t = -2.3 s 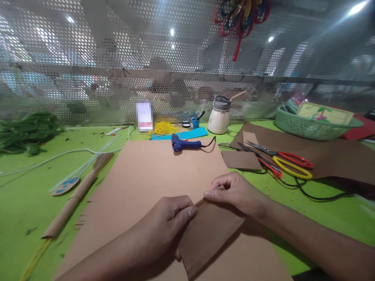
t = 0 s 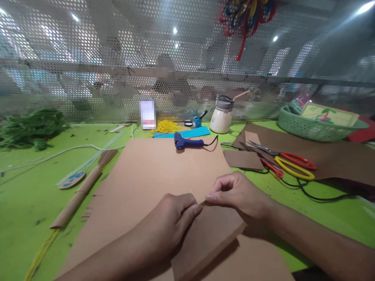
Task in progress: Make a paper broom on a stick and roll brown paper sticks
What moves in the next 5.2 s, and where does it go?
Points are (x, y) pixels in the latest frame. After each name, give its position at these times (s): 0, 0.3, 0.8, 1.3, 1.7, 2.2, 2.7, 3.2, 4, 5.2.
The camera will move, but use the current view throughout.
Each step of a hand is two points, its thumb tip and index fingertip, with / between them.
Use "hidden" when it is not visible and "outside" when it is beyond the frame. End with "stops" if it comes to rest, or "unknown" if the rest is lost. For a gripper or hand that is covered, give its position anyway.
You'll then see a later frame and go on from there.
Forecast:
brown paper piece with folded edges: (208, 237) (207, 235) (210, 229) (216, 218) (208, 222) (200, 226) (207, 217) (206, 212) (202, 182) (196, 179)
left hand: (203, 206)/(192, 226) (201, 205)/(194, 225) (200, 205)/(192, 227) (196, 203)/(190, 228) (202, 201)/(198, 212) (204, 198)/(190, 212) (197, 197)/(194, 209) (193, 196)/(184, 205) (178, 189)/(188, 191) (189, 189)/(190, 197)
right hand: (203, 200)/(214, 204) (204, 202)/(205, 199) (203, 199)/(213, 205) (212, 190)/(222, 194) (203, 193)/(213, 201) (217, 170)/(224, 184) (207, 190)/(212, 197) (209, 185)/(215, 192) (225, 185)/(215, 189) (204, 192)/(203, 197)

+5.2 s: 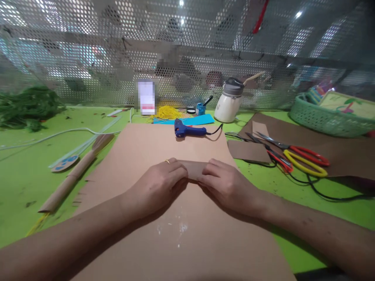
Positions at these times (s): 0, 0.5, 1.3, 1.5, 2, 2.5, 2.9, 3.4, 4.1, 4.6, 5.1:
brown paper piece with folded edges: (195, 170) (198, 165) (214, 152) (207, 160) (201, 172) (199, 177) stops
left hand: (186, 180)/(187, 188) (187, 172)/(188, 178) unknown
right hand: (202, 184)/(201, 188) (208, 173)/(206, 177) (220, 158)/(219, 162) (216, 166)/(215, 171) (207, 183)/(207, 189) (210, 186)/(210, 192) (213, 182)/(215, 188) (216, 183)/(218, 188) (215, 183)/(206, 185) (214, 187)/(205, 189) (212, 191)/(199, 190)

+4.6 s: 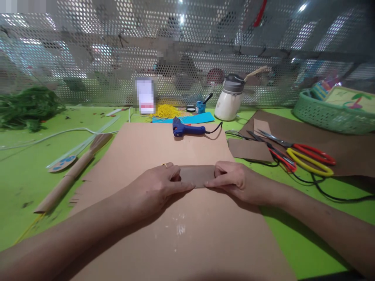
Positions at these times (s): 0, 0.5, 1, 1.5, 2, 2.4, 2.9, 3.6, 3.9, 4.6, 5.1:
brown paper piece with folded edges: (197, 176) (196, 176) (196, 176) (196, 177) (196, 178) (198, 179) (196, 197) (196, 194) (195, 194) (193, 192) (186, 195)
left hand: (186, 189)/(196, 188) (185, 192)/(199, 188) (173, 194)/(180, 195) (171, 198)/(175, 203) (181, 192)/(176, 204) (181, 186)/(182, 196) (180, 183)/(184, 188) (182, 185)/(184, 189) (176, 185)/(177, 191) (161, 188)/(164, 194) (186, 168)/(184, 180)
right hand: (213, 187)/(204, 188) (211, 191)/(198, 190) (229, 192)/(214, 190) (233, 190)/(220, 190) (215, 188)/(216, 193) (213, 183)/(213, 190) (208, 179)/(208, 188) (203, 181)/(207, 190) (208, 181)/(212, 190) (220, 186)/(219, 194) (214, 188)/(216, 197)

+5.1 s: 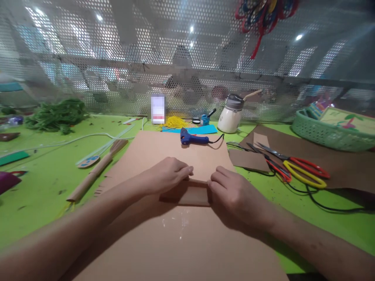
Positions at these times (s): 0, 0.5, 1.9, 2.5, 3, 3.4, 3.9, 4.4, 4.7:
brown paper piece with folded edges: (190, 194) (190, 206) (203, 209) (203, 208) (203, 205) (204, 203) (202, 204) (200, 194) (199, 190)
left hand: (192, 169)/(189, 181) (197, 187)/(188, 197) (193, 200)/(192, 207) (196, 200)/(182, 214) (200, 196)/(189, 210) (193, 197)/(186, 212) (189, 198)/(186, 211) (182, 184)/(176, 198) (181, 181)/(173, 193)
right hand: (215, 190)/(217, 198) (215, 187)/(217, 200) (209, 197)/(211, 205) (211, 197)/(210, 204) (208, 197)/(207, 202) (211, 194)/(211, 201) (207, 195)/(206, 202) (218, 183)/(221, 191) (219, 179)/(219, 185)

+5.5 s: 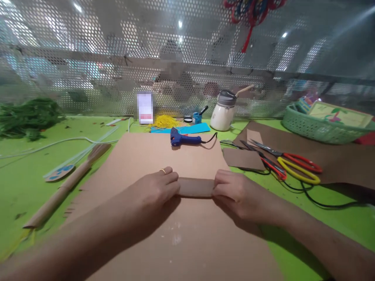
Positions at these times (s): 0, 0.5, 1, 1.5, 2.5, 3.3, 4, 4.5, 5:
left hand: (178, 192)/(174, 204) (186, 195)/(182, 207) (183, 194)/(181, 203) (183, 193)/(183, 199) (184, 198)/(184, 205) (181, 202)/(183, 208) (180, 205)/(177, 213) (174, 211)/(175, 218) (155, 207)/(158, 218)
right hand: (218, 192)/(220, 203) (210, 197)/(209, 204) (212, 193)/(211, 200) (213, 191)/(214, 198) (209, 202)/(197, 199) (217, 202)/(211, 205) (236, 196)/(225, 192) (204, 213)/(197, 212) (208, 208)/(206, 213)

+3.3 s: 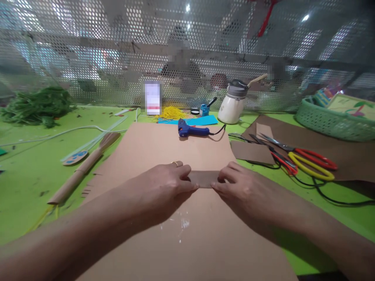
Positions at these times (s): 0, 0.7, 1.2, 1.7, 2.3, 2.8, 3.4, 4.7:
brown paper piece with folded edges: (203, 179) (205, 179) (199, 180) (200, 181) (203, 180) (200, 195) (200, 197) (197, 195)
left hand: (188, 190)/(190, 195) (187, 193)/(184, 199) (182, 197)/(182, 204) (164, 192)/(167, 203) (190, 178)/(189, 187) (189, 186)/(190, 194) (192, 189)/(190, 196) (173, 191)/(174, 198)
right hand: (223, 192)/(217, 194) (244, 187)/(233, 182) (211, 201)/(203, 200) (215, 197)/(213, 202) (218, 177)/(216, 185) (208, 184)/(208, 191) (207, 186)/(208, 194) (198, 188)/(202, 193)

